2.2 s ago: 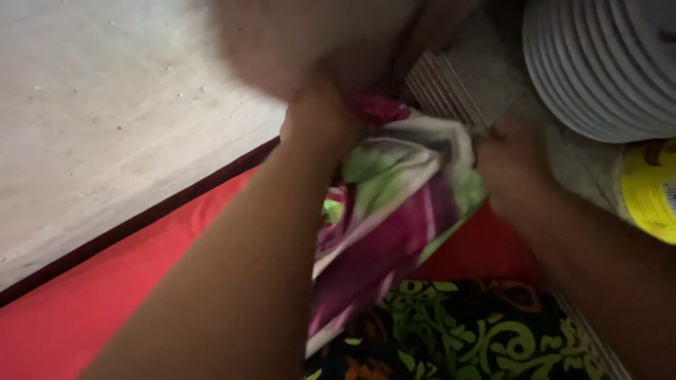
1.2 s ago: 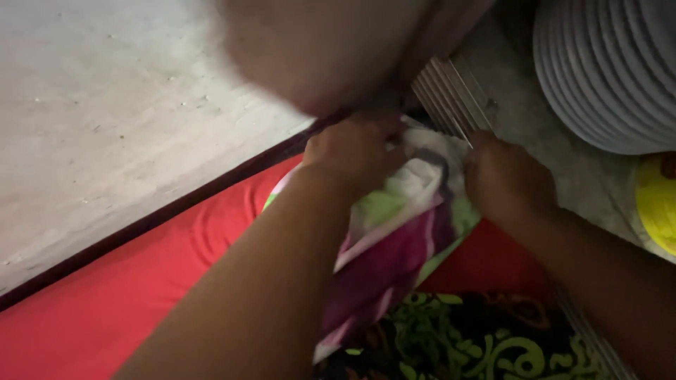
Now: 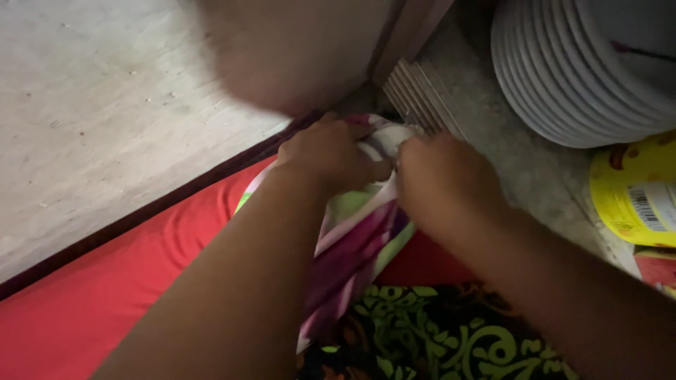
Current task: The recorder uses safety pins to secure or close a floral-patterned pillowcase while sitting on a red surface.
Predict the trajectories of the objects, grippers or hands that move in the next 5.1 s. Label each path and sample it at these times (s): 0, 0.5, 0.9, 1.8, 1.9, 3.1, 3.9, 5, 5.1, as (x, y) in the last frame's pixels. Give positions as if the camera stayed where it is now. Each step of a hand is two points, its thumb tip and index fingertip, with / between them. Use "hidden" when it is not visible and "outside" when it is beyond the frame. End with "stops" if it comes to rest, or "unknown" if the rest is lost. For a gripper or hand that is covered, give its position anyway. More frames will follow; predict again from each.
pink, green and white floral fabric: (357, 230) (357, 230) (359, 226) (356, 226) (355, 223) (348, 209) (390, 243) (273, 192) (267, 190)
large silver safety pin: hidden hidden hidden (400, 125) (398, 125) (445, 78) outside (498, 92) (484, 85)
left hand: (393, 174)/(370, 128) (395, 174)/(365, 131) (389, 175)/(363, 124) (390, 178)/(363, 130) (388, 176)/(368, 111) (356, 122)/(354, 120) outside (407, 111)/(407, 101) (410, 117)/(406, 102)
right hand: (412, 173)/(419, 176) (412, 169)/(416, 169) (414, 136)/(427, 111) (394, 159)/(398, 161) (399, 155)/(395, 160) (422, 117)/(414, 130) (485, 52)/(425, 87) (456, 131)/(449, 138) (443, 125)/(445, 134)

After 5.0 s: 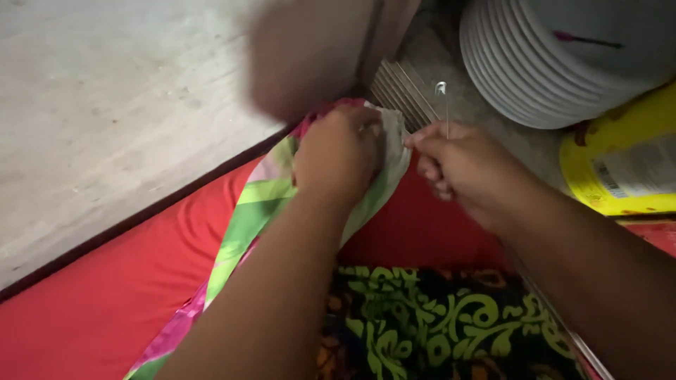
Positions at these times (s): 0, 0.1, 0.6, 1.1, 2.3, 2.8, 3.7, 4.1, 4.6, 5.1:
pink, green and white floral fabric: (269, 206) (264, 205) (271, 212) (282, 214) (349, 210) (352, 211) (274, 215) (270, 220) (271, 221) (274, 215)
large silver safety pin: (445, 108) (434, 103) (407, 119) (389, 130) (407, 116) (404, 129) (398, 149) (376, 128) (391, 140) (381, 140)
left hand: (374, 129)/(375, 121) (378, 134)/(376, 122) (362, 144)/(355, 134) (377, 142)/(362, 136) (374, 153)/(363, 139) (363, 165)/(362, 145) (373, 165)/(358, 148) (360, 155)/(352, 145) (372, 173)/(357, 160) (365, 163)/(353, 159)
right hand: (415, 142)/(412, 148) (405, 138)/(409, 145) (397, 158)/(401, 164) (400, 164)/(400, 158) (400, 147)/(398, 155) (429, 174)/(434, 188) (401, 162)/(410, 159) (405, 131)/(394, 149) (398, 159)/(401, 163) (395, 184)/(392, 185)

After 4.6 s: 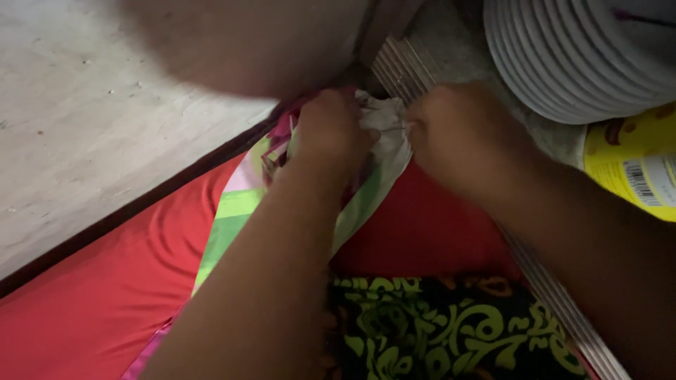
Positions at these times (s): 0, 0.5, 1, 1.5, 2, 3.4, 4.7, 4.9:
pink, green and white floral fabric: (251, 201) (256, 192) (255, 197) (261, 202) (255, 202) (280, 171) stops
large silver safety pin: (401, 100) (388, 99) (395, 102) (401, 105) (431, 110) (368, 11) outside outside
large silver safety pin: hidden hidden hidden hidden hidden (305, 162) (189, 199) (200, 201)
bunch of small safety pins: hidden hidden hidden hidden hidden hidden (209, 229) (223, 229)
left hand: (375, 139)/(356, 122) (366, 127)/(352, 120) (366, 127)/(355, 124) (373, 133)/(352, 128) (371, 129)/(359, 120) outside/(334, 18) outside outside/(226, 13)
right hand: (410, 127)/(413, 132) (404, 158)/(400, 158) (402, 142)/(399, 145) (397, 154)/(396, 151) (407, 145)/(395, 159) (414, 57)/(377, 69) unknown

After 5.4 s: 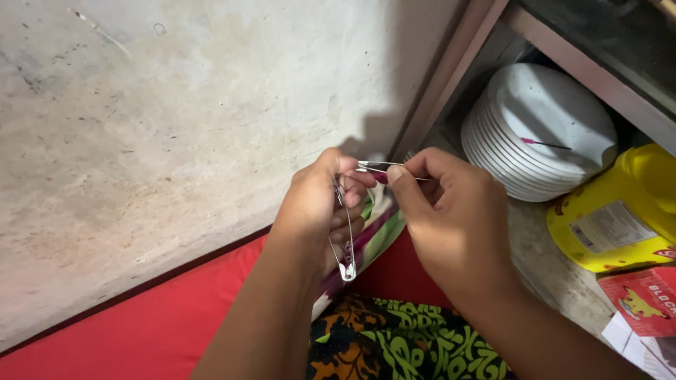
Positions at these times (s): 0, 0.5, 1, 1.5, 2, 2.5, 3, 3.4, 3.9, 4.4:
large silver safety pin: (389, 169) (382, 173) (350, 133) (352, 169) (354, 208) (356, 250) (391, 227) (398, 215) (433, 203) (466, 192)
large silver safety pin: (342, 239) (347, 239) (343, 201) (374, 176) (387, 180) (393, 173) (421, 154) (374, 128) (372, 124) (399, 132)
bunch of small safety pins: (348, 252) (341, 246) (334, 240) (328, 234) (339, 264) (355, 276) (372, 255) (369, 248) (366, 239) (391, 244)
left hand: (349, 160)/(365, 181) (344, 163)/(355, 177) (310, 154)/(325, 160) (297, 158)/(299, 173) (346, 172)/(361, 187) (383, 174)/(391, 196) (386, 147)/(398, 166) (347, 133)/(358, 154) (356, 135)/(359, 148) (374, 142)/(401, 146)
right hand: (393, 169)/(400, 183) (386, 185)/(386, 192) (362, 209)/(369, 201) (406, 176)/(400, 167) (406, 169)/(404, 160) (412, 159)/(400, 167) (428, 140)/(411, 147) (385, 189)/(393, 205) (441, 152)/(439, 153) (447, 159)/(448, 170)

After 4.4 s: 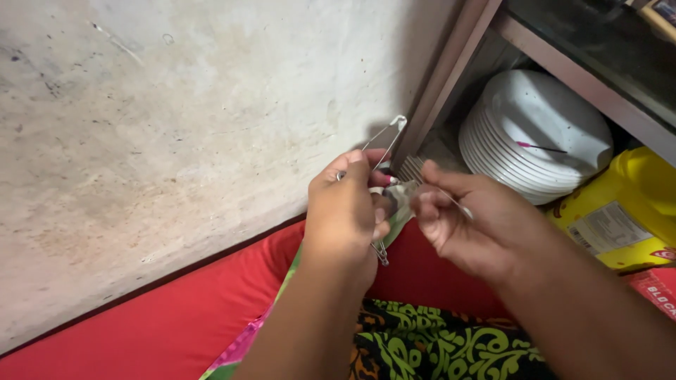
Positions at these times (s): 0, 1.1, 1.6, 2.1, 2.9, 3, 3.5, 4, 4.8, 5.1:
pink, green and white floral fabric: (395, 220) (395, 220) (395, 220) (395, 220) (395, 220) (395, 220) (395, 220) (327, 274) (382, 292) (381, 299)
large silver safety pin: (449, 198) (437, 196) (435, 197) (436, 197) (474, 256) (485, 262) (495, 270) (464, 260) hidden hidden
large silver safety pin: (382, 144) (410, 150) (404, 141) (396, 154) (412, 189) (425, 193) (474, 209) (439, 199) (416, 242) hidden
bunch of small safety pins: (380, 252) (397, 263) (403, 259) (400, 260) (436, 287) (444, 290) (455, 297) hidden hidden hidden
left hand: (359, 154)/(385, 157) (389, 171)/(397, 162) (390, 176)/(393, 157) (381, 168)/(396, 160) (397, 201)/(422, 213) (414, 206)/(432, 217) (433, 222)/(455, 225) (397, 214)/(393, 217) (374, 230)/(382, 217) (390, 232)/(383, 231)
right hand: (430, 168)/(431, 178) (400, 146)/(398, 159) (401, 148)/(386, 144) (403, 143)/(415, 127) (430, 198)/(422, 205) (445, 202)/(436, 209) (450, 213)/(443, 223) (428, 232)/(419, 237) (429, 256)/(430, 255) (438, 265)/(435, 266)

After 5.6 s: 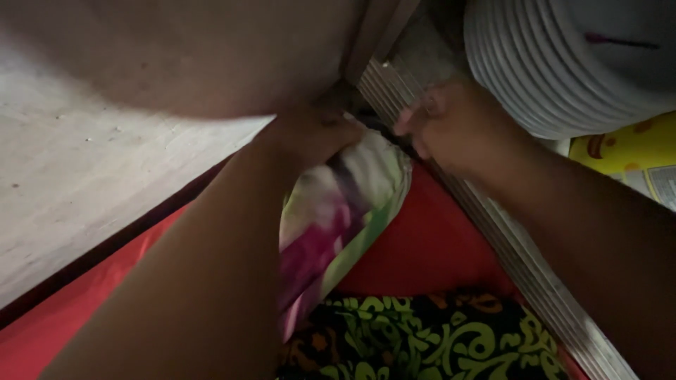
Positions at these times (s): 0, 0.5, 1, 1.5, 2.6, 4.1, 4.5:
pink, green and white floral fabric: (330, 227) (337, 224) (337, 218) (335, 216) (325, 211) stops
left hand: (361, 133)/(348, 131) (371, 167)/(349, 132) (374, 159)/(355, 127) (358, 151)/(354, 127) (343, 136)/(336, 128) (341, 132)/(330, 127) (341, 130)/(331, 125)
right hand: (410, 119)/(408, 135) (400, 156)/(418, 166) (392, 133)/(395, 136) (393, 108)/(372, 151) (378, 149)/(397, 158) (375, 150)/(368, 158) (360, 148)/(355, 157)

